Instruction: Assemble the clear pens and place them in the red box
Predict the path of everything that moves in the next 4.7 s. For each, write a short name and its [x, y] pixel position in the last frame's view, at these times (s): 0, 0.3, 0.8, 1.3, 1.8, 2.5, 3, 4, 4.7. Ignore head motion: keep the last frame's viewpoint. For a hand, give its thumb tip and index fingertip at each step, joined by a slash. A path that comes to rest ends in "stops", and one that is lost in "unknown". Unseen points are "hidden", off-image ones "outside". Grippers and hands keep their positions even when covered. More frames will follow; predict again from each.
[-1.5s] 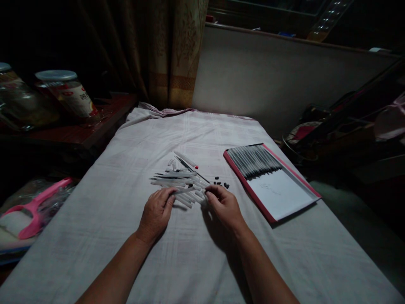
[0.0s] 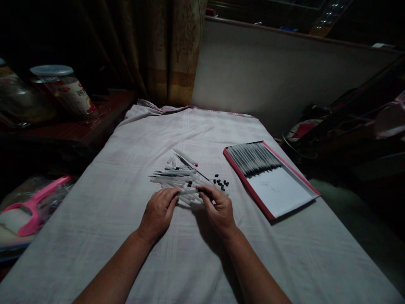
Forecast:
clear pen barrel: [188, 193] [189, 194] [189, 194] [191, 195] [192, 196] [195, 198] [209, 199] [223, 191] [211, 200]
left hand: [176, 198]/[180, 192] [177, 199]/[182, 193] [176, 199]/[182, 192] [179, 200]/[183, 194] [180, 201]/[184, 196] [184, 204]/[188, 199] [200, 206]/[205, 200] [197, 190]/[198, 188] [189, 201]/[192, 198]
right hand: [201, 193]/[196, 189] [202, 192]/[198, 196] [203, 195]/[199, 196] [204, 197]/[200, 193] [205, 199]/[202, 202] [207, 200]/[203, 200] [216, 201]/[213, 199] [237, 188]/[234, 192] [227, 197]/[224, 200]

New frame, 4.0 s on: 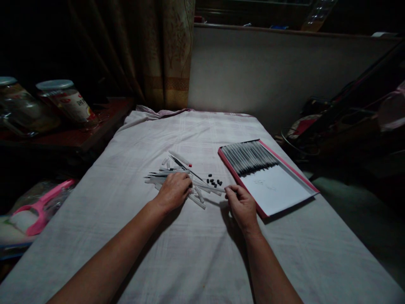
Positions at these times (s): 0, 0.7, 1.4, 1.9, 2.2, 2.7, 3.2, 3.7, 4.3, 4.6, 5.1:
clear pen barrel: [214, 190] [201, 199] [192, 203] [264, 153] [260, 151] [258, 151] hidden hidden hidden hidden hidden
black ink refill: [194, 173] [194, 173] [194, 173] [194, 173] [194, 173] [194, 173] [194, 173] [194, 173] [194, 173] [194, 174] [205, 170]
left hand: [190, 190]/[190, 188] [179, 200]/[184, 198] [179, 204]/[183, 203] [175, 194]/[175, 185] [177, 194]/[177, 189] [177, 195]/[178, 191] [176, 195]/[178, 193] [175, 192]/[178, 195] [170, 195]/[174, 189] [166, 192]/[170, 185] [162, 190]/[167, 184]
right hand: [226, 187]/[225, 191] [216, 195]/[214, 199] [205, 204]/[199, 207] [262, 154]/[262, 155] [256, 153]/[258, 153] [255, 156]/[254, 156] [221, 168]/[217, 168] [206, 191]/[208, 189] [201, 181]/[199, 180] [203, 179]/[204, 181] [215, 176]/[215, 176]

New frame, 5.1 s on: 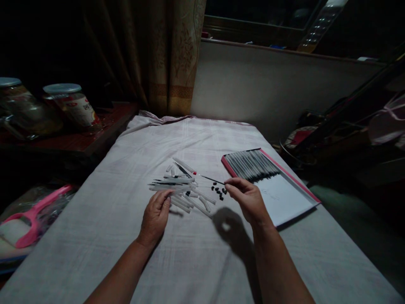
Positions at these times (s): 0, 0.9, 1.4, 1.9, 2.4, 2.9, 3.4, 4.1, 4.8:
clear pen barrel: [177, 192] [179, 196] [173, 189] [175, 189] [184, 195] [187, 197] [191, 199] [193, 201] [193, 201]
black ink refill: [214, 180] [202, 195] hidden hidden hidden hidden hidden hidden hidden
small black end plug: hidden hidden hidden [190, 189] [205, 192] [201, 196] [202, 199] hidden hidden
left hand: [169, 199]/[174, 192] [171, 200]/[178, 194] [164, 196]/[167, 190] [167, 198]/[172, 191] [172, 202]/[178, 195] [174, 203]/[182, 196] [175, 204]/[183, 197] stops
right hand: [225, 186]/[224, 185] [216, 195]/[215, 197] [197, 193]/[192, 192] [191, 195]/[188, 192] [204, 196]/[205, 194] [203, 199]/[199, 195] [205, 201]/[202, 201] [207, 203]/[203, 207] [206, 205]/[203, 204]

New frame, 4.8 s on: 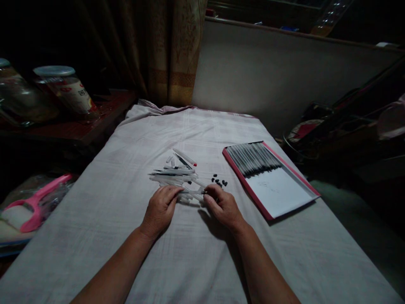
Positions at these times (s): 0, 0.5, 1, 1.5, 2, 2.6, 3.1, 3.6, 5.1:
clear pen barrel: [193, 192] [197, 196] [210, 190] [225, 184] [207, 196] [200, 204] [197, 200] [196, 200] [194, 200]
clear pen cap: hidden hidden hidden [195, 185] [187, 198] [192, 204] hidden hidden hidden
left hand: [177, 195]/[184, 190] [180, 199]/[188, 193] [198, 197]/[200, 186] [197, 188]/[197, 184] [185, 199]/[189, 194] [189, 207]/[193, 203] [187, 202]/[189, 197] [187, 203]/[188, 206] [182, 201]/[185, 203]
right hand: [206, 196]/[203, 195] [209, 199]/[208, 206] [218, 190]/[219, 193] [233, 185]/[234, 188] [217, 193]/[219, 196] [207, 205]/[203, 212] [208, 201]/[204, 206] [205, 201]/[202, 208] [204, 203]/[202, 208]

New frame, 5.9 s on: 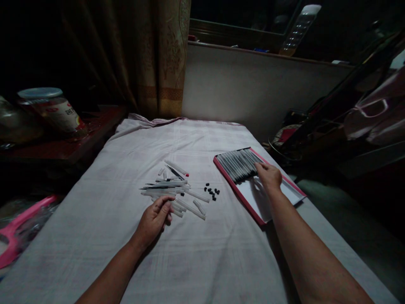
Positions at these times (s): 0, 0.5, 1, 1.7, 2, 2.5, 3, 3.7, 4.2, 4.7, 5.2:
clear pen barrel: [199, 197] [199, 197] [199, 197] [213, 197] [224, 197] [221, 195] [213, 193] [212, 192] [212, 193] [204, 200] [199, 203]
black ink refill: hidden hidden hidden hidden hidden hidden hidden [168, 188] [166, 188] [172, 180] [181, 185]
left hand: [170, 202]/[173, 200] [175, 205]/[176, 204] [164, 201]/[171, 218] [172, 207]/[174, 204] [162, 192]/[165, 189] [162, 189]/[164, 187] [162, 191]/[164, 189] [159, 190]/[162, 189] [156, 192]/[156, 193] [177, 179]/[177, 181] [188, 187]/[184, 188]
right hand: [255, 163]/[255, 164] [249, 161]/[250, 161] [223, 179]/[218, 178] [221, 196]/[222, 193] [220, 198]/[218, 198] [217, 201]/[212, 199] [214, 203]/[210, 199] [213, 203]/[209, 200] [214, 204]/[210, 200] [209, 208]/[204, 204] [207, 210]/[201, 205]

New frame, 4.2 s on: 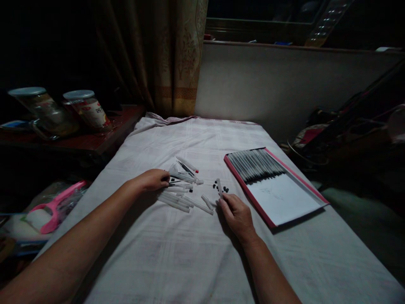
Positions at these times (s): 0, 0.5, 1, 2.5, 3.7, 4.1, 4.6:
clear pen barrel: [220, 189] [211, 195] [207, 197] [179, 197] [185, 200] [187, 200] [188, 201]
black ink refill: [176, 182] [182, 173] [190, 179] hidden hidden hidden hidden
small black end plug: hidden hidden hidden [219, 194] [195, 201] [194, 202] hidden
left hand: [167, 184]/[167, 185] [186, 173]/[186, 175] [196, 181]/[192, 181] [179, 203]/[183, 196] [182, 207]/[186, 200] stops
right hand: [221, 200]/[217, 196] [217, 203]/[212, 199] [214, 205]/[209, 200] [222, 197]/[216, 194] [194, 202]/[195, 200] [197, 206]/[192, 203] [197, 207]/[194, 204]

